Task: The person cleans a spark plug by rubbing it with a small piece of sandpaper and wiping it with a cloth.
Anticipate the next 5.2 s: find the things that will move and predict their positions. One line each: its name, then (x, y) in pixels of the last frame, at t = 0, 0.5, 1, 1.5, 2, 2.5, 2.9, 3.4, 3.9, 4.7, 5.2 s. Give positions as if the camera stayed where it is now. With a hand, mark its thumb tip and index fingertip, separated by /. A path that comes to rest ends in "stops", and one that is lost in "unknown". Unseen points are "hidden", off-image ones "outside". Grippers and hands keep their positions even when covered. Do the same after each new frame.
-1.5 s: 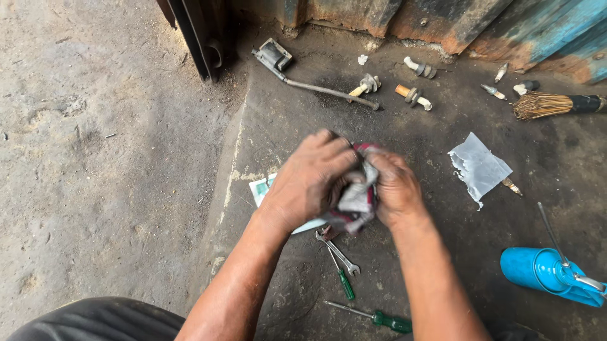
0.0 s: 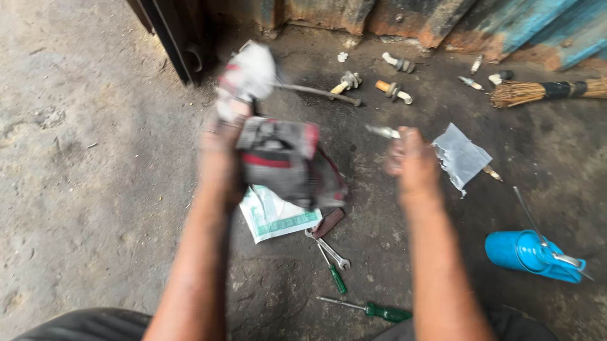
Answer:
grey and red striped cloth: (277, 142) (252, 148) (262, 132) (281, 157) (249, 150) (229, 162) stops
white and silver spark plug: (383, 132) (406, 164) stops
brown-stained spark plug: (492, 173) (491, 170) (490, 168) (457, 165) (289, 203) (286, 201) (290, 197) (282, 192) (282, 186) stops
small reddish-brown sandpaper piece: (328, 223) (328, 223) (328, 223) (328, 223) (328, 223) (328, 223) (341, 213) (337, 212) hidden hidden hidden
small green screwdriver: (335, 273) (335, 273) (335, 273) (335, 273) (335, 273) (335, 273) (335, 273) (327, 267) (319, 176) (297, 181) (302, 176)
left hand: (240, 109)/(242, 101) (233, 101)/(243, 104) (259, 142)/(251, 120) (285, 172)/(275, 146) (242, 159)/(240, 133) (279, 203)/(279, 187) (285, 202)/(281, 190) (284, 198)/(280, 186) (282, 193)/(279, 183) (282, 194)/(282, 184) (280, 202)/(282, 183)
right hand: (406, 129)/(404, 153) (448, 147)/(476, 155) (483, 172)/(503, 175) (449, 171)/(459, 169) (299, 203)/(288, 196) (324, 192)/(314, 180) (336, 223)/(342, 214) (331, 282)/(342, 267) (311, 178)/(314, 170) (295, 175)/(298, 167) (301, 173)/(305, 165)

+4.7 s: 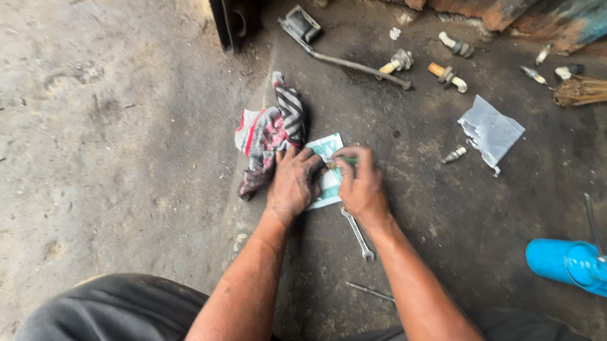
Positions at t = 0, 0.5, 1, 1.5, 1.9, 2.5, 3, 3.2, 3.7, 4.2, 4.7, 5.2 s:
small green screwdriver: (347, 161) (350, 156) (345, 158) (356, 156) (345, 157) (347, 159) (346, 159) (348, 161) (362, 153) (349, 159) (349, 157) (359, 158)
right hand: (341, 154)/(347, 146) (346, 152)/(351, 144) (346, 154)/(351, 147) (348, 155)/(356, 148) (344, 156)/(347, 146) (345, 154)/(347, 145) (344, 157)/(347, 147) (346, 158)/(350, 149) (354, 154)/(358, 145) (344, 156)/(347, 145) (346, 154)/(350, 145) (351, 156)/(358, 149)

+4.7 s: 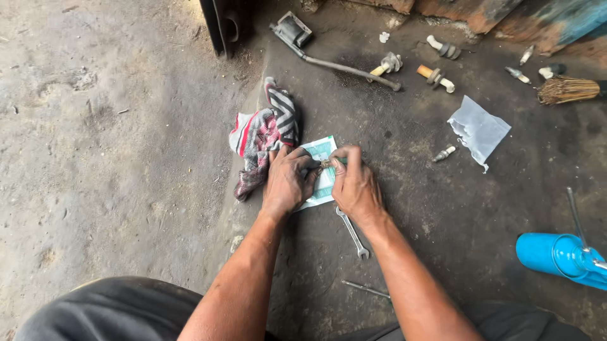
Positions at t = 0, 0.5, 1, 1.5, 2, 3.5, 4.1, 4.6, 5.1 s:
small green screwdriver: (340, 161) (349, 162) (347, 163) (343, 163) (350, 159) (411, 163) stops
right hand: (337, 158)/(341, 149) (343, 160)/(348, 153) (339, 162)/(347, 154) (336, 165)/(343, 157) (337, 159)/(344, 151) (329, 161)/(333, 148) (325, 149)/(329, 156) stops

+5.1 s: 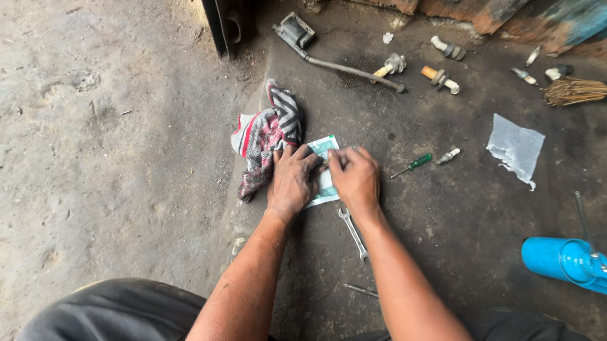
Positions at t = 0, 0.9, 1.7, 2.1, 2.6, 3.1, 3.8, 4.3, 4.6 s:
small reddish-brown sandpaper piece: (336, 160) (353, 163) (331, 146) (354, 170) (331, 167) (324, 144) (329, 148) (356, 165) (374, 177)
right hand: (331, 153)/(337, 156) (345, 156)/(351, 160) (324, 140)/(333, 143) (345, 162)/(350, 165) (325, 162)/(332, 160) (321, 136)/(328, 137) (322, 142)/(330, 143) (322, 143)/(329, 144) (366, 172)/(373, 171)

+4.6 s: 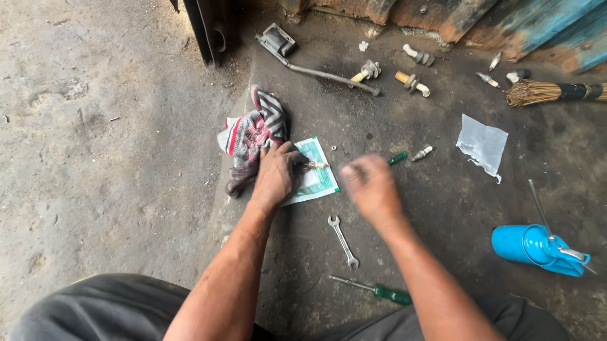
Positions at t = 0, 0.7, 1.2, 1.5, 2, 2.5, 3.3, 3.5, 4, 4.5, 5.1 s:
brown-stained spark plug: (315, 165) (312, 172) (312, 173) (310, 173) (306, 173) (312, 171) (314, 176) (315, 177) hidden hidden (309, 167)
small reddish-brown sandpaper piece: (353, 173) (332, 173) (327, 167) (323, 168) (320, 173) (323, 181) (317, 158) (320, 189) (317, 155) (318, 173) (325, 173)
left hand: (303, 169)/(305, 162) (313, 163)/(312, 163) (304, 177)/(307, 162) (303, 179)/(304, 170) (303, 181)/(303, 171) (303, 185)/(304, 173) (304, 184)/(304, 173) (303, 183)/(300, 169) (305, 181)/(305, 173) (303, 181)/(305, 168) (300, 171)/(304, 166)
right hand: (345, 170)/(352, 168) (323, 170)/(326, 169) (321, 170)/(325, 164) (317, 168)/(323, 168) (313, 167)/(322, 169) (318, 176)/(324, 178) (311, 152)/(320, 156) (315, 188)/(319, 185) (310, 148)/(320, 152) (315, 172)/(319, 168) (318, 168)/(325, 171)

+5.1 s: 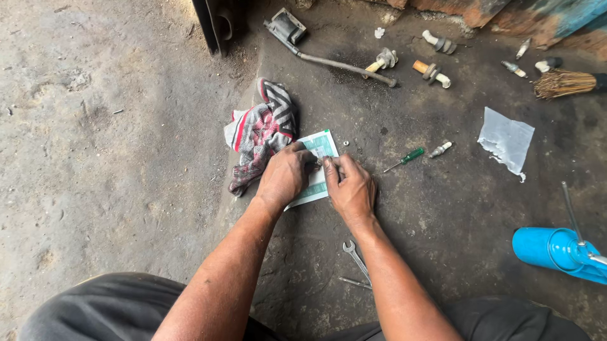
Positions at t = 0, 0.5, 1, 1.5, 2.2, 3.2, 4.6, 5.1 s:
small reddish-brown sandpaper piece: (334, 169) (329, 164) (322, 153) (339, 162) (324, 149) (327, 161) (331, 167) (325, 167)
right hand: (327, 162)/(334, 166) (321, 158)/(329, 158) (316, 148)/(325, 149) (332, 156)/(338, 157) (318, 144)/(325, 144) (322, 154)/(328, 156) (324, 161)/(329, 164) (318, 162)/(325, 159)

